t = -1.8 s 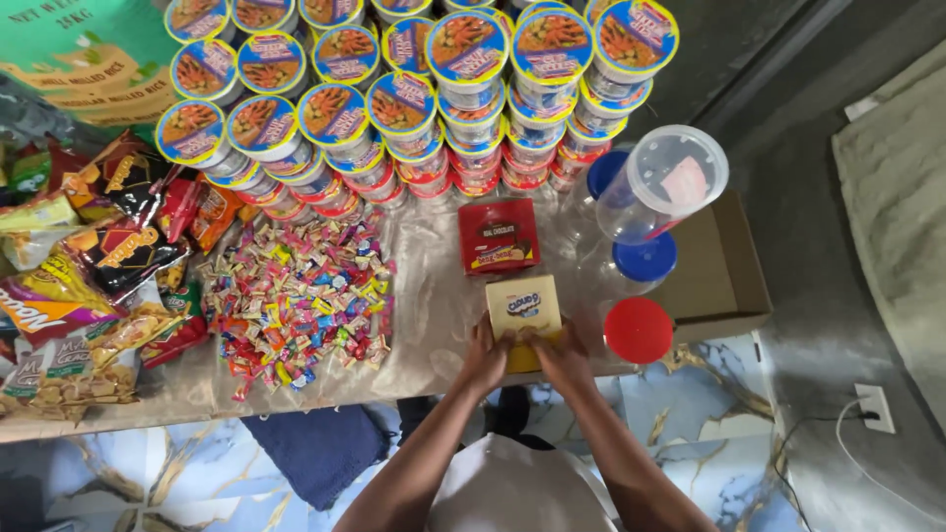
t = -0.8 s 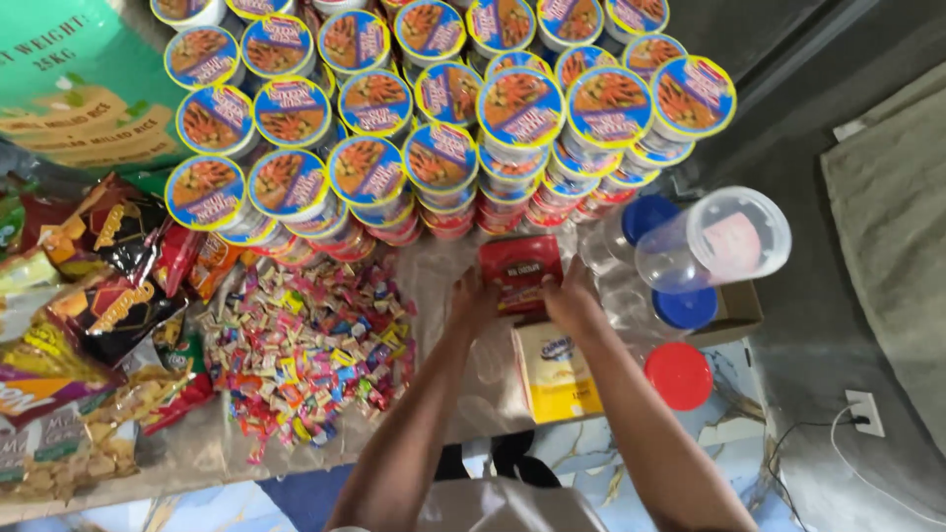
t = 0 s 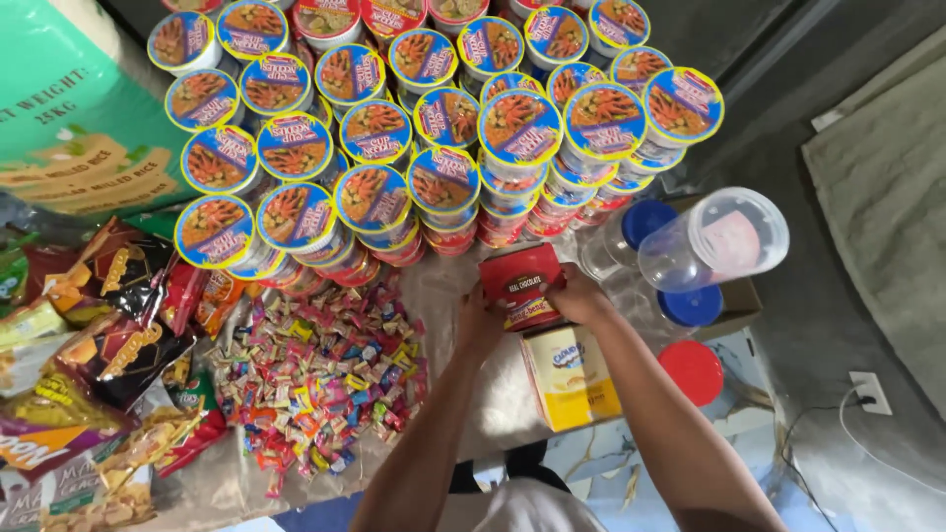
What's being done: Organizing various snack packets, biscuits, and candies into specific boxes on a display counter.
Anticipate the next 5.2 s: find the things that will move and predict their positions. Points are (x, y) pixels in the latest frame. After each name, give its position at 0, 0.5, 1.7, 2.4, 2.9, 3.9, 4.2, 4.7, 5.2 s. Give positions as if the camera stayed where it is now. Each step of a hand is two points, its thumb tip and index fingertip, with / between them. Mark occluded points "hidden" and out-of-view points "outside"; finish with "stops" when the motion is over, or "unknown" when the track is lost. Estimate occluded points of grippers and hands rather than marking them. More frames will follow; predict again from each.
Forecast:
red Beng-Beng chocolate box: (523, 287) (546, 297) (582, 377) (582, 353) (566, 328) (557, 267) (555, 268) (549, 274) (549, 274)
tall clear plastic jar: (712, 241) (712, 241) (712, 241) (712, 241) (712, 241) (712, 241) (712, 241) (712, 241) (756, 257)
left hand: (500, 302)/(487, 277) (521, 319)/(497, 287) (551, 395)/(521, 367) (568, 375)/(562, 348) (551, 349)/(548, 330) (538, 286)/(529, 266) (527, 288)/(527, 282) (688, 325)/(656, 251) (778, 281)/(752, 221)
right hand: (541, 289)/(556, 275) (566, 303)/(581, 277) (613, 404)/(622, 376) (612, 373)/(591, 361) (581, 366)/(575, 348) (561, 310)/(576, 283) (585, 307)/(581, 306) (798, 306)/(799, 283) (852, 276)/(791, 229)

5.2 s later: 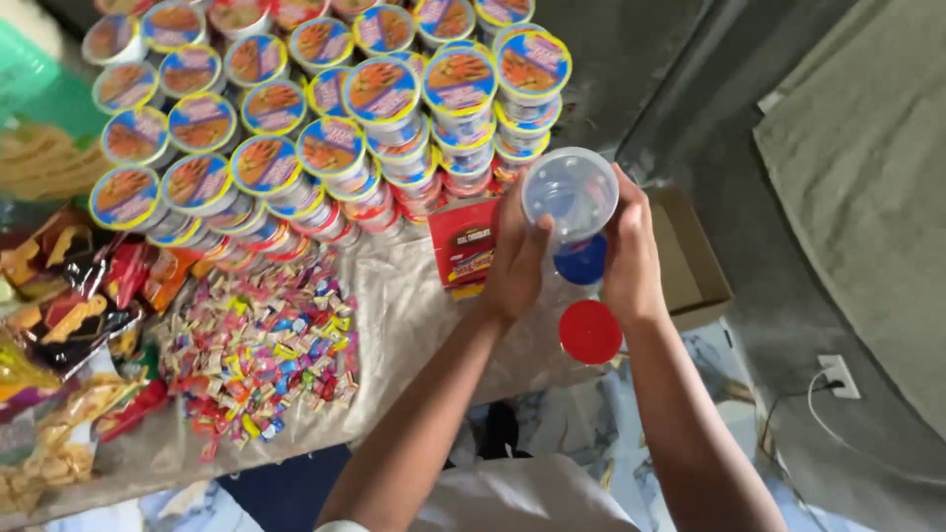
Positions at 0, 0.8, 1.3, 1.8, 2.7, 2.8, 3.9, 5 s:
tall clear plastic jar: (566, 199) (379, 365) (371, 381) (365, 381) (367, 393) (359, 377) (372, 353) hidden
clear round jar lid: hidden (379, 357) (374, 373) (363, 378) (365, 384) (372, 368) (433, 241) (433, 241)
left hand: (547, 212)/(548, 164) (395, 392)/(335, 353) (376, 411)/(338, 356) (384, 404)/(354, 349) (384, 414)/(358, 362) (379, 405)/(350, 338) (386, 386)/(345, 333) (192, 397)/(168, 371)
right hand: (640, 208)/(605, 172) (380, 367)/(382, 340) (362, 386)/(371, 342) (355, 413)/(341, 351) (370, 400)/(330, 389) (380, 395)/(315, 374) (375, 356)/(381, 321) (244, 351)/(215, 344)

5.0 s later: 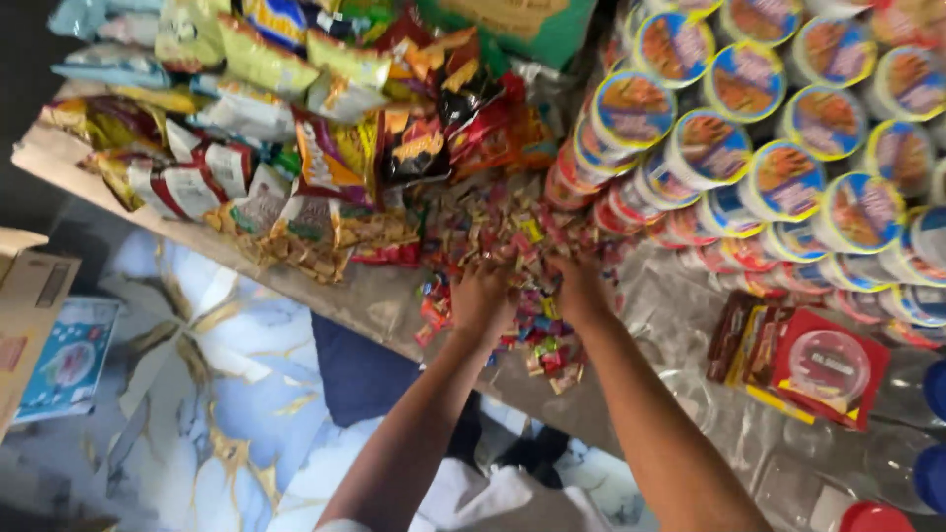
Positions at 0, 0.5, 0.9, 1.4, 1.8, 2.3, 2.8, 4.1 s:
bunch of red wrapped candies: hidden hidden hidden hidden hidden (445, 292) (438, 316) (685, 388)
bunch of pink-red wrapped candies: hidden hidden hidden hidden hidden (509, 260) (540, 277) (748, 414)
left hand: (512, 292)/(511, 255) (499, 267)/(499, 253) (508, 259)/(503, 234) (517, 261)/(497, 253) (485, 269)/(489, 251) (450, 289)/(441, 287) (440, 317)/(430, 301) (704, 423)/(705, 399)
right hand: (564, 285)/(547, 258) (551, 250)/(551, 240) (516, 250)/(532, 234) (541, 273)/(545, 253) (543, 266)/(545, 257) (494, 260)/(519, 257) (550, 255)/(538, 252) (737, 419)/(736, 395)

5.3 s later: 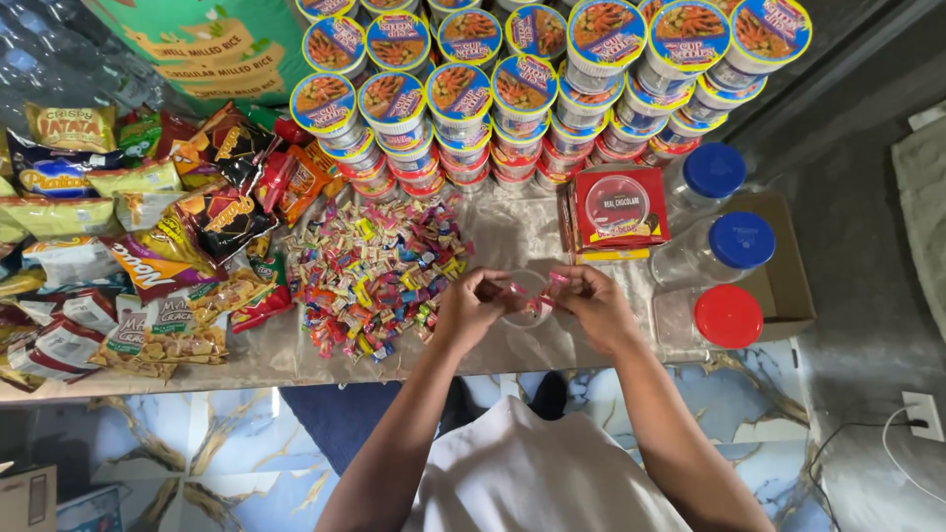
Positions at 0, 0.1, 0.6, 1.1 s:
bunch of red wrapped candies: (513, 293) (515, 293) (510, 313) (510, 313)
bunch of pink-red wrapped candies: (556, 282) (556, 283) (521, 319) (521, 319)
left hand: (521, 303)/(513, 283) (519, 295)/(512, 286) (506, 306)/(507, 286) (482, 324)/(484, 300)
right hand: (557, 292)/(555, 273) (557, 290)/(555, 273) (549, 308)/(554, 288) (552, 314)/(553, 304)

